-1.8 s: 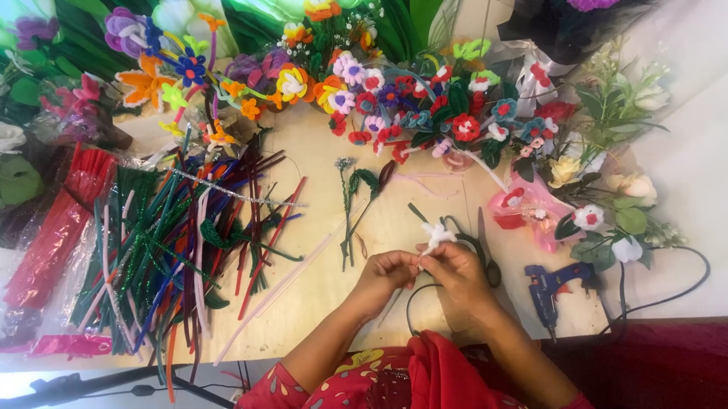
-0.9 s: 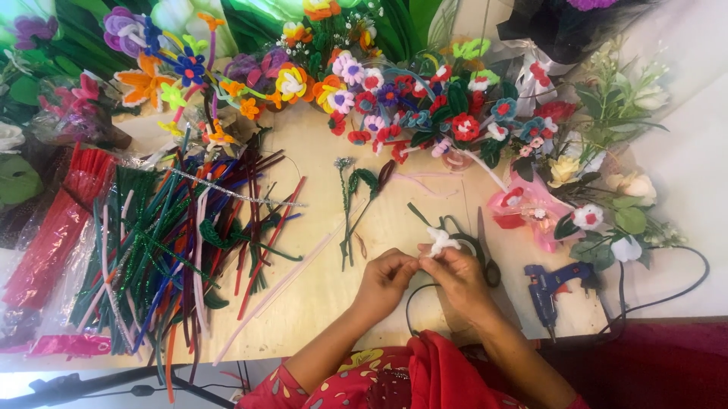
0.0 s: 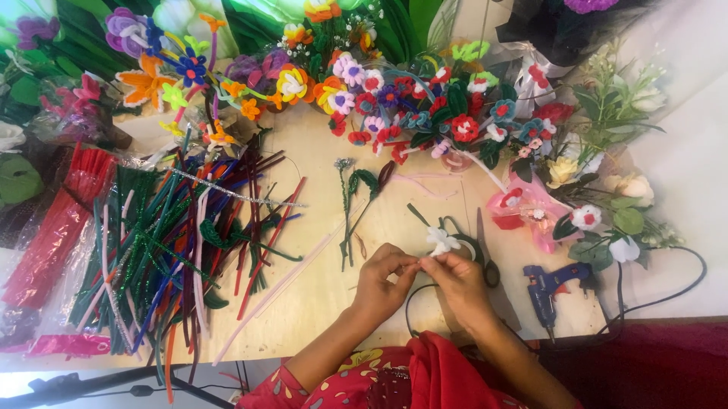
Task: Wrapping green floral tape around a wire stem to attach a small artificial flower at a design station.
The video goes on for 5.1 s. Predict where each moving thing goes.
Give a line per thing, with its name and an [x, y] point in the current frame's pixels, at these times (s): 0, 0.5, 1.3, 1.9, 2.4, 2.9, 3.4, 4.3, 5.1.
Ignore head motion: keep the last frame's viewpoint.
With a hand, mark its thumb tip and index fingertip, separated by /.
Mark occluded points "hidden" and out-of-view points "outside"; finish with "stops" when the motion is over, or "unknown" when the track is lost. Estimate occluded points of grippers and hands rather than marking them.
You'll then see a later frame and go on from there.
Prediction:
white pipe-cleaner flower on wire stem: [440, 242] [433, 243] [438, 245] [448, 245] [401, 225] [395, 224] [387, 199] [381, 193] [415, 202]
green floral tape roll: [463, 249] [463, 249] [463, 249] [463, 249] [463, 249] [463, 249] [458, 253] [447, 261] [433, 259]
left hand: [421, 266]/[421, 262] [417, 268]/[419, 269] [413, 274]/[416, 262] [419, 274]/[422, 263] [392, 244]/[391, 235] [386, 247]/[387, 238] [384, 244]/[386, 236] [385, 246]/[391, 235] [407, 259]/[415, 243]
right hand: [420, 256]/[419, 264] [418, 260]/[419, 270] [434, 253]/[430, 246] [431, 255]/[428, 253] [431, 260]/[427, 252] [411, 274]/[413, 271] [430, 243]/[434, 227] [464, 207]/[454, 198] [434, 232]/[429, 235]

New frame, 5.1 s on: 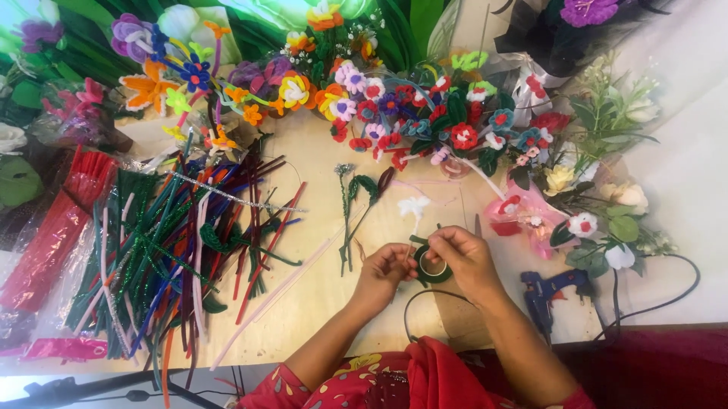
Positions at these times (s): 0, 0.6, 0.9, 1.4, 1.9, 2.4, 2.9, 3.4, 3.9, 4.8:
white pipe-cleaner flower on wire stem: [414, 208] [423, 222] [428, 230] [424, 237] [420, 233] [420, 238] [420, 239] [418, 237] [431, 247] [423, 239]
left hand: [406, 264]/[414, 249] [416, 277]/[424, 264] [417, 275]/[423, 264] [418, 273]/[422, 267] [417, 273]/[422, 269] [414, 263]/[419, 272] [415, 265]/[419, 272] [412, 269]/[417, 271] [417, 274]/[420, 274] [409, 271]/[414, 262]
right hand: [433, 238]/[429, 241] [426, 251]/[425, 251] [425, 254]/[425, 256] [428, 255]/[426, 257] [424, 260]/[421, 259] [422, 263]/[420, 261] [421, 265]/[419, 264] [423, 265]/[421, 263] stops

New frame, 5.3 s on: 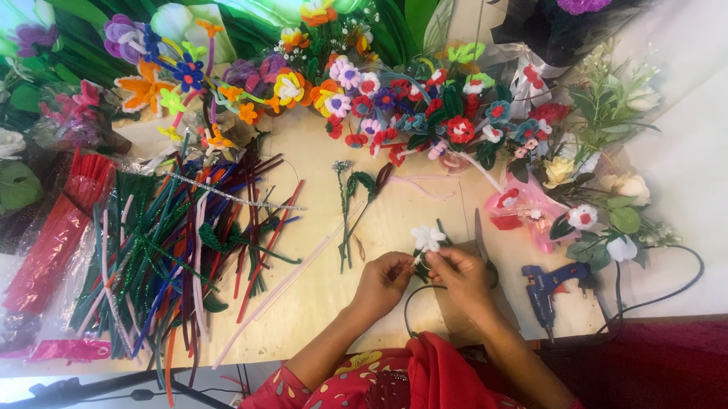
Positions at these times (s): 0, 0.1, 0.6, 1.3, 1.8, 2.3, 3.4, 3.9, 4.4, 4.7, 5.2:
white pipe-cleaner flower on wire stem: [428, 239] [425, 238] [425, 236] [430, 239] [428, 234] [430, 234] [443, 243] [443, 248] [427, 235] [433, 234] [436, 240]
left hand: [412, 270]/[416, 264] [413, 270]/[418, 264] [414, 268]/[424, 252] [417, 271]/[424, 257] [419, 272]/[424, 256] [420, 271]/[424, 257] [422, 272]/[428, 263] [430, 271]/[430, 263] [431, 268]/[435, 267] [434, 274]/[430, 268] [430, 270]/[432, 268]

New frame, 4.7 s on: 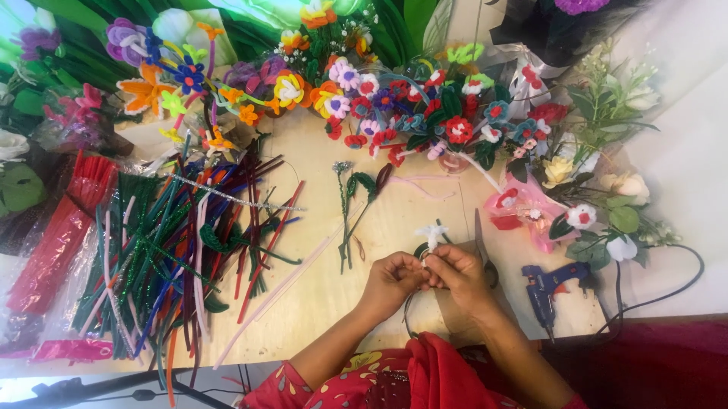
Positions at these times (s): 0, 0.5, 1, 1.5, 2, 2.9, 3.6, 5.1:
white pipe-cleaner flower on wire stem: [432, 234] [435, 240] [433, 230] [428, 236] [436, 229] [442, 229] [432, 224] [416, 231]
left hand: [434, 274]/[430, 268] [430, 270]/[431, 268] [427, 269]/[426, 266] [429, 271]/[427, 268] [428, 267]/[429, 267] [428, 272]/[427, 271] [430, 273]/[427, 271] [421, 258]/[418, 256]

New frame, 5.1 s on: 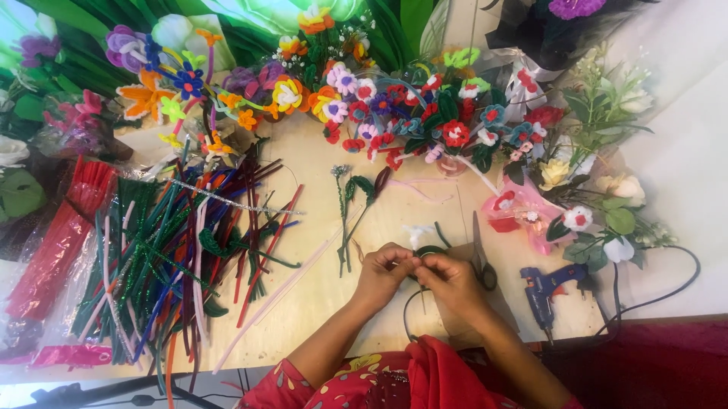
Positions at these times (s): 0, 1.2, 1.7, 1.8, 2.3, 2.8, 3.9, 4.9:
white pipe-cleaner flower on wire stem: [415, 234] [401, 240] [412, 232] [413, 229] [400, 210] [398, 208] [332, 189] [410, 216]
green floral tape roll: [431, 257] [431, 257] [431, 257] [431, 257] [432, 265] [426, 244] [484, 233] [483, 236]
left hand: [420, 260]/[417, 258] [423, 265]/[418, 264] [420, 262]/[419, 260] [424, 264]/[420, 262] [414, 244]/[410, 244] [412, 245]/[408, 246] [352, 223]/[352, 227] [419, 259]/[415, 255]
right hand: [417, 270]/[415, 270] [419, 271]/[415, 273] [417, 269]/[416, 275] [418, 269]/[416, 274] [425, 260]/[424, 257] [430, 265]/[433, 245] [480, 241]/[488, 231] [425, 257]/[416, 255]

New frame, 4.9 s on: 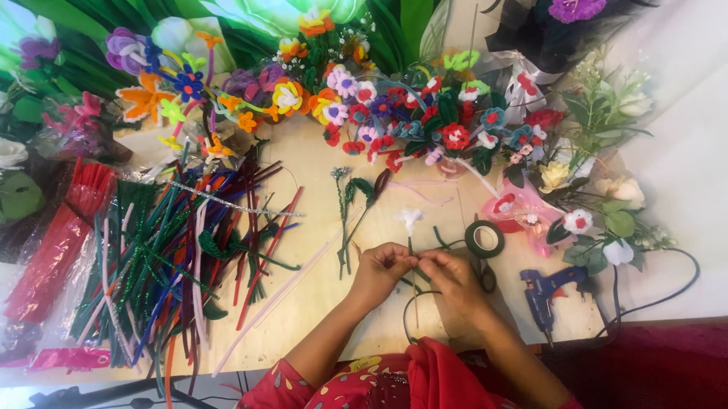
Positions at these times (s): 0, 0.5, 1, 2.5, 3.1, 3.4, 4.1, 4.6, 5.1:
white pipe-cleaner flower on wire stem: [409, 219] [408, 223] [391, 232] [389, 225] [386, 225] [392, 222] [393, 218] [378, 213] [372, 209]
left hand: [418, 261]/[414, 257] [417, 263]/[413, 260] [411, 260]/[418, 258] [412, 256]/[404, 255] [415, 256]/[409, 238] [415, 257]/[409, 255] [416, 263]/[409, 261] [404, 250]/[407, 246] [408, 252]/[406, 240]
right hand: [424, 259]/[415, 258] [416, 271]/[415, 269] [413, 268]/[411, 273] [412, 276]/[407, 277] stops

